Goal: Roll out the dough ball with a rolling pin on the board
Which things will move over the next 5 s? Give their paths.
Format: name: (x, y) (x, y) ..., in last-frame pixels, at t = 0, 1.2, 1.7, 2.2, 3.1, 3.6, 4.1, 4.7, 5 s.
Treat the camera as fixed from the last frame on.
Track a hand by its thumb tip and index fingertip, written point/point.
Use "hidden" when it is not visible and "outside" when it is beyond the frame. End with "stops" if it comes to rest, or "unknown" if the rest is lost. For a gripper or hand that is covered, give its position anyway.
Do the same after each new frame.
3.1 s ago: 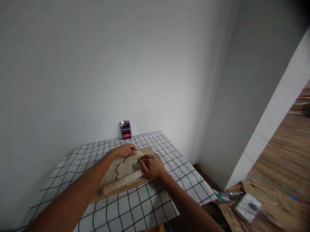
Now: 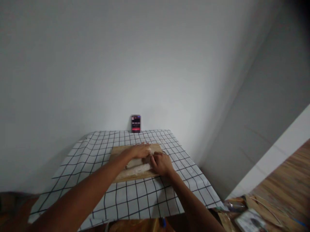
wooden rolling pin: (137, 170) (147, 154) (137, 155) (137, 159) (137, 162) (136, 164) (137, 164) (135, 159) (135, 159)
pale flattened dough: (136, 160) (129, 159) (135, 157) stops
left hand: (149, 152)/(151, 146) (141, 148)/(137, 149) (125, 128)/(130, 131) unknown
right hand: (150, 156)/(152, 162) (158, 146)/(156, 161) (152, 147)/(153, 158) (147, 148)/(151, 154) (148, 152)/(147, 152) (147, 153)/(147, 154) (146, 153)/(145, 152) (142, 147)/(141, 147) (142, 147)/(142, 146)

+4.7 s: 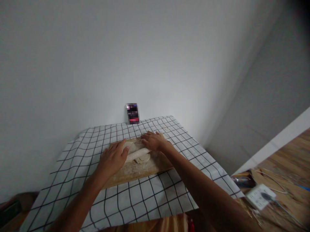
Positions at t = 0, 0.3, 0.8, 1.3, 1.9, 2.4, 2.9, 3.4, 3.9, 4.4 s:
wooden rolling pin: (136, 154) (136, 154) (134, 149) (134, 147) (135, 151) (135, 147) (135, 150) (136, 155) stops
left hand: (127, 150)/(126, 141) (128, 150)/(128, 141) (124, 139)/(124, 138) (126, 137)/(125, 136) (125, 141)/(126, 139) unknown
right hand: (142, 140)/(141, 139) (143, 140)/(142, 138) (141, 135)/(143, 137) (142, 132)/(144, 134) (145, 134)/(147, 137) (145, 133)/(147, 136) (146, 138)/(148, 140) (145, 143)/(147, 143) (145, 144)/(146, 144) (147, 145)/(147, 144)

